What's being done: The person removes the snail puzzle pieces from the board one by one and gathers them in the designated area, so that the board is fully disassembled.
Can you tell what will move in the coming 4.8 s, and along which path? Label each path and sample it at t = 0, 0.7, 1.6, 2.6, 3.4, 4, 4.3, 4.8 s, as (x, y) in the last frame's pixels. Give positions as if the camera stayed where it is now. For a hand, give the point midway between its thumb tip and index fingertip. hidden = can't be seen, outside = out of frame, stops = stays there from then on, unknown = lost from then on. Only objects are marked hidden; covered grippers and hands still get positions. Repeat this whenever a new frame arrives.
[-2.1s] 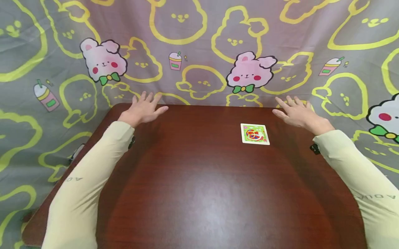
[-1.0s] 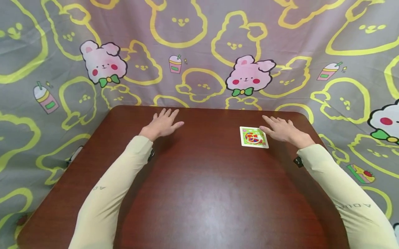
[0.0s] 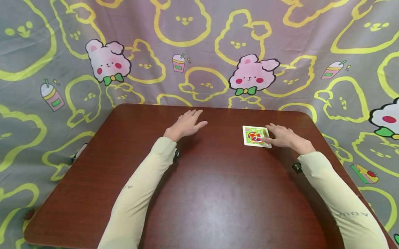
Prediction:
snail puzzle board: (257, 136) (257, 136) (253, 137) (243, 139) (237, 140) (234, 140) (232, 140) (225, 140)
left hand: (204, 116) (220, 125) (231, 135) (233, 138) (229, 140) (226, 141) (223, 142) (217, 141)
right hand: (264, 132) (262, 137) (260, 142) (249, 144) (244, 145) (241, 147) (239, 147) (232, 146)

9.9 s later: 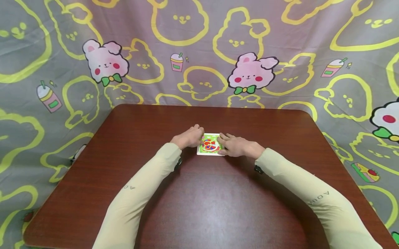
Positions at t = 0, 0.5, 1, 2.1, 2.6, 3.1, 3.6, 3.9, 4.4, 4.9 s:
green and pink puzzle piece: (204, 137) (204, 137) (205, 135) (194, 133) (184, 135) (167, 135) (156, 131) (155, 132) (156, 134) (156, 135)
left hand: (203, 141) (202, 140) (204, 139) (194, 131) (184, 133) (168, 132) (155, 129) (154, 130) (156, 131) (157, 133)

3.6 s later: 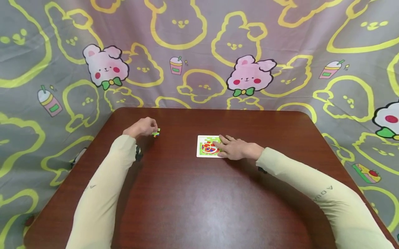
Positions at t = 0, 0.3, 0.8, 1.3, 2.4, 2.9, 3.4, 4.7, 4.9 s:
left hand: (155, 131) (154, 132) (156, 133) (157, 135) (154, 135) (161, 129) (181, 127) (208, 138) (209, 140)

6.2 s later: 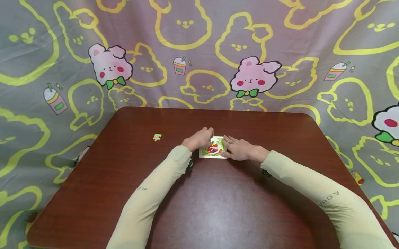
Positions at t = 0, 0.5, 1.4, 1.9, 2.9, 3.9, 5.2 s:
green edge puzzle piece: (213, 140) (212, 139) (203, 136) (189, 135) (172, 136) stops
left hand: (212, 141) (212, 141) (203, 134) (189, 132) (170, 134) (167, 137) (189, 130)

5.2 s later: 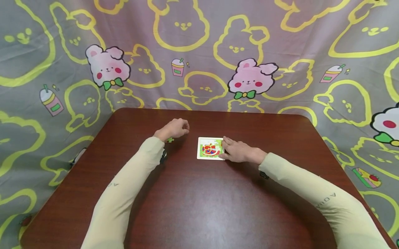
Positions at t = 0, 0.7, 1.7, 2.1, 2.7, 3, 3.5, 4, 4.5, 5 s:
left hand: (188, 131) (206, 136) (216, 142) (215, 142) (215, 144) (216, 143) (215, 143) (215, 142) (216, 140) (215, 138)

